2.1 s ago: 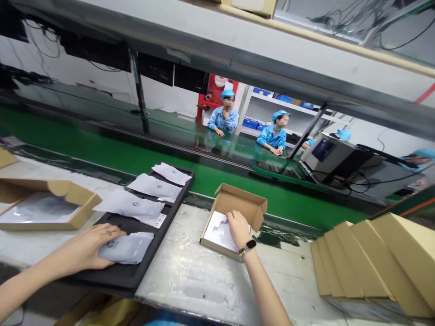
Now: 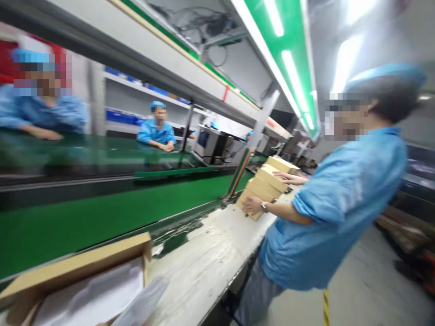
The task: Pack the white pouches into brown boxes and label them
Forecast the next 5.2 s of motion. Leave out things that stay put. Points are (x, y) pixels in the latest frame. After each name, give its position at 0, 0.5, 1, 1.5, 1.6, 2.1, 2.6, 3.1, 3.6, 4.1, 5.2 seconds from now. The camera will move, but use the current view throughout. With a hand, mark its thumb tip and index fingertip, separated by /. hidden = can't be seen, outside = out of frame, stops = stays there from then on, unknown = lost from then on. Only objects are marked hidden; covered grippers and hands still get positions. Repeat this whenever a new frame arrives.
brown cardboard box: (85, 285) (85, 285) (85, 285) (85, 285) (85, 285) (85, 285) (85, 285) (85, 285) (85, 285) (85, 285) (98, 297)
white pouch with device: outside (135, 324) outside outside outside outside outside (77, 324) (87, 321) (76, 323) hidden
right hand: outside/(104, 315) (168, 306)/(180, 279) outside outside outside outside outside/(107, 325) (90, 320)/(64, 318) (91, 296)/(86, 300) (86, 298)/(89, 299) (141, 279)/(137, 261)

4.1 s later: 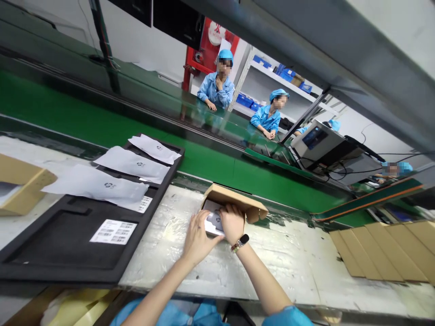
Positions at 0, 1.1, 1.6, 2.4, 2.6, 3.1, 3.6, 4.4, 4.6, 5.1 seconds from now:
brown cardboard box: (228, 210) (227, 217) (230, 211) (228, 246) (228, 242) (227, 242) (227, 238) (229, 240) (229, 240) (233, 228)
white pouch with device: (215, 222) hidden hidden (245, 258) stops
left hand: (220, 236)/(210, 215) (199, 213)/(210, 200) (213, 194)/(216, 194) (199, 248)/(195, 237) (199, 248)/(198, 239) (200, 248)/(201, 242) (204, 250)/(205, 247) (194, 251)/(191, 238) (204, 251)/(204, 221) (210, 244)/(207, 232)
right hand: (220, 212)/(220, 214) (247, 228)/(247, 214) (257, 211)/(252, 214) (263, 250)/(260, 237) (248, 241)/(257, 222) (240, 261)/(243, 242) (242, 255)/(244, 247) (254, 252)/(263, 234) (259, 257)/(257, 234) (272, 215)/(274, 211)

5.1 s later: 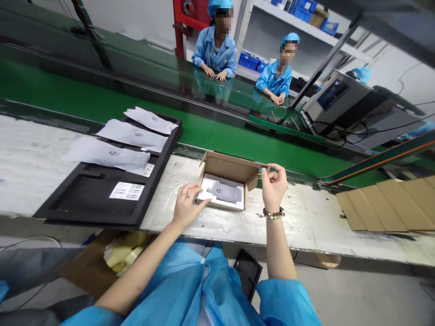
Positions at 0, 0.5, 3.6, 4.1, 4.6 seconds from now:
white pouch with device: (224, 191) (224, 191) hidden hidden (203, 220)
white insert tray: (222, 194) (222, 194) hidden hidden (198, 221)
small black accessory: hidden hidden (255, 195) (240, 198) (221, 187)
left hand: (208, 198)/(204, 188) (223, 205)/(220, 205) unknown
right hand: (265, 170)/(267, 166) (260, 175)/(264, 171) (254, 195)/(249, 196) (241, 202)/(236, 193) (236, 201)/(232, 192)

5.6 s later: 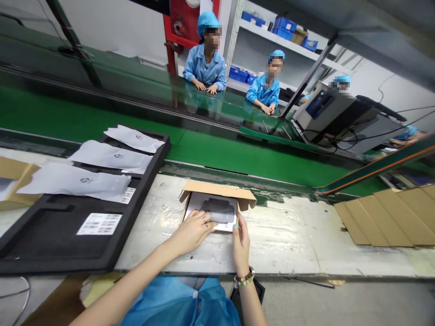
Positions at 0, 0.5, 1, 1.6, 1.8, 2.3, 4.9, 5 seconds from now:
brown cardboard box: (215, 205) (213, 207) (214, 211) (214, 217) (209, 223) (222, 198) (205, 217) (205, 217)
white barcode label: (100, 224) (100, 224) (100, 224) (100, 224) (100, 224) (100, 224) (162, 263) (164, 263)
left hand: (213, 228)/(218, 225) (221, 234)/(228, 221) (209, 230)/(211, 221) (186, 219)/(195, 197) (176, 252)/(186, 214) (202, 200)/(197, 185) (159, 284)/(153, 262) (165, 281)/(156, 259)
right hand: (237, 227)/(238, 215) (244, 205)/(246, 190) (245, 211)/(244, 200) (239, 226)/(239, 208) (230, 247)/(234, 222) (247, 206)/(240, 194) unknown

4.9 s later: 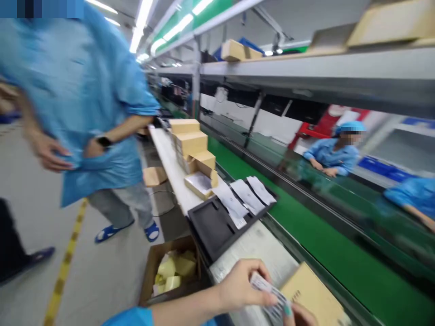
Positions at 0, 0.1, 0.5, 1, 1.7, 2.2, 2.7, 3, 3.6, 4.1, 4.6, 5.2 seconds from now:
brown cardboard box: (313, 299) (313, 299) (313, 299) (313, 299) (313, 299) (313, 299) (313, 299) (313, 299) (311, 303) outside outside (322, 318)
white barcode label: (271, 297) (270, 299) (270, 302) (269, 313) (260, 320) (257, 319) outside outside hidden hidden outside outside
left hand: (282, 313)/(269, 288) (285, 316)/(271, 289) (287, 323)/(275, 288) outside/(280, 285) (274, 323)/(269, 325) outside/(271, 325) (238, 297)/(232, 306) unknown

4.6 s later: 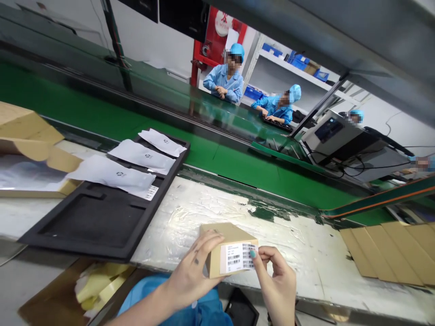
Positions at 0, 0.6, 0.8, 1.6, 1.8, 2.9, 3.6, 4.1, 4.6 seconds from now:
left hand: (223, 268)/(221, 239) (221, 266)/(217, 256) (221, 268)/(219, 257) stops

